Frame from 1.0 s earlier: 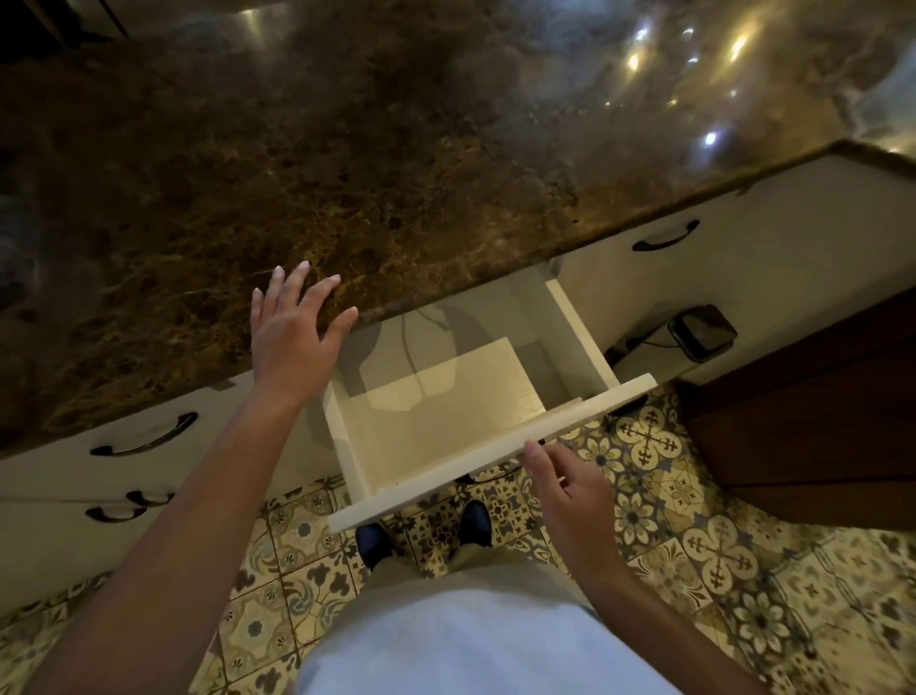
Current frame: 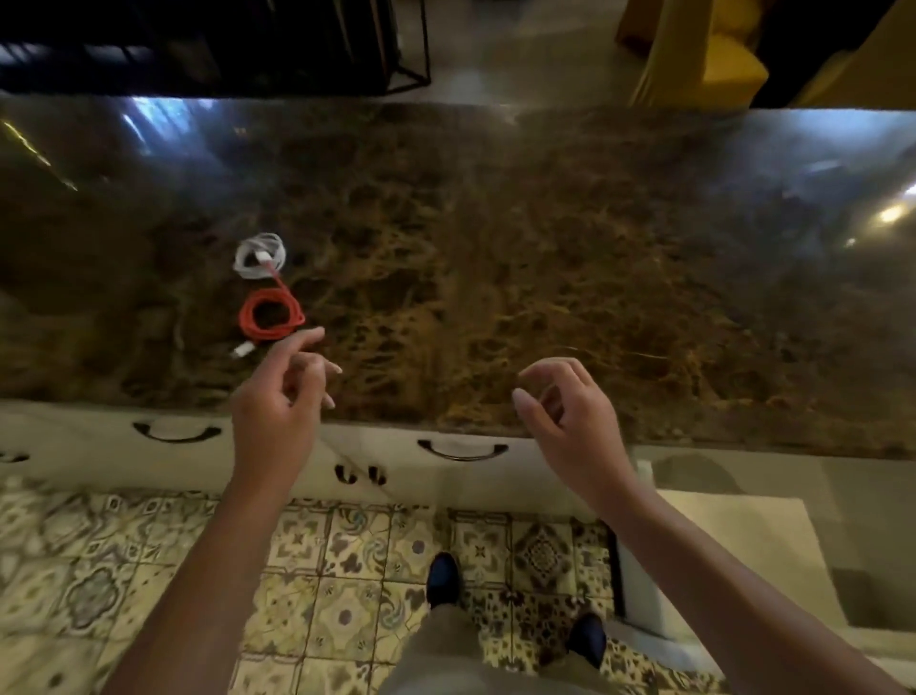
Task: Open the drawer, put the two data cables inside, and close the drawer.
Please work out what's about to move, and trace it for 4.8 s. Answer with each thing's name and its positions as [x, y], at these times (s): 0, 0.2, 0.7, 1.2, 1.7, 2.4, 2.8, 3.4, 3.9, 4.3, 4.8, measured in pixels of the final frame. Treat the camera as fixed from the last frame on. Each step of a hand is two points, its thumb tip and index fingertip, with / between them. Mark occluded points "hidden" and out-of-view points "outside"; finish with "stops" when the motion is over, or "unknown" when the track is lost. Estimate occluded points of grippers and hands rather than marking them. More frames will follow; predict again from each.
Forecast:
coiled white data cable: [259, 257] [259, 257] [259, 257] [262, 257] [260, 258] [441, 288] [604, 399] [759, 543] [730, 505] [712, 508] [704, 514]
coiled red data cable: [269, 314] [269, 314] [269, 314] [262, 317] [278, 324] [561, 381] [773, 488] [881, 559] [819, 531] [794, 530] [784, 542]
left hand: [320, 357]/[328, 334] [266, 321]/[261, 352] [221, 241]/[200, 219] [245, 246]/[242, 245] [248, 249]/[238, 247] [429, 274]/[442, 250] [585, 385]/[604, 365] [738, 530]/[754, 512] [720, 491]/[724, 472] [701, 493]/[726, 481] [696, 499]/[715, 492]
right hand: [518, 389]/[521, 377] [424, 349]/[432, 336] [286, 278]/[318, 244] [271, 296]/[283, 294] [288, 298]/[292, 298] [567, 367]/[599, 293] [780, 485]/[770, 445] [906, 561]/[886, 505] [857, 538]/[827, 505] [804, 524]/[791, 506] [793, 528]/[780, 519]

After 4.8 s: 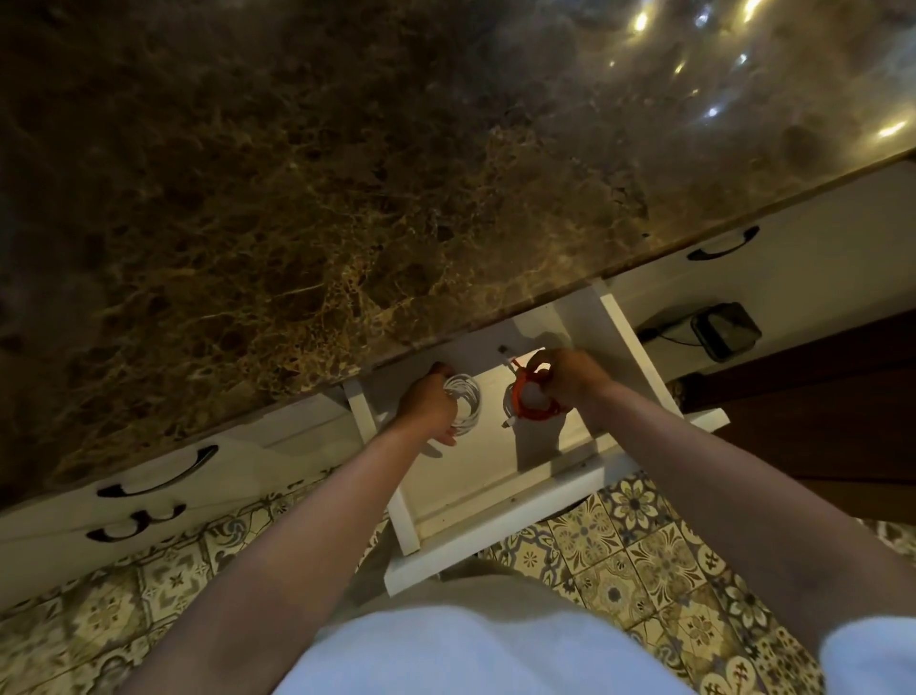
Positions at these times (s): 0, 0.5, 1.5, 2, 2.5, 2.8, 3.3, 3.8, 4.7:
white drawer with black handle: [518, 447] [518, 447] [518, 447] [521, 442] [510, 420] [504, 390] [493, 365] [477, 355] [482, 350]
coiled red data cable: [535, 391] [531, 400] [538, 416] [538, 416] [538, 416] [538, 416] [538, 416] hidden hidden
left hand: [446, 394]/[463, 378] [457, 399]/[446, 370] [457, 326]/[460, 280] [468, 296]/[449, 242] [462, 272]/[440, 221] stops
right hand: [533, 378]/[526, 374] [526, 377]/[532, 355] [632, 500]/[619, 509] [583, 496]/[562, 497] [557, 446]/[542, 469] [536, 407]/[526, 424] [504, 362]/[500, 370] [488, 329]/[486, 337] [487, 331]/[496, 350]

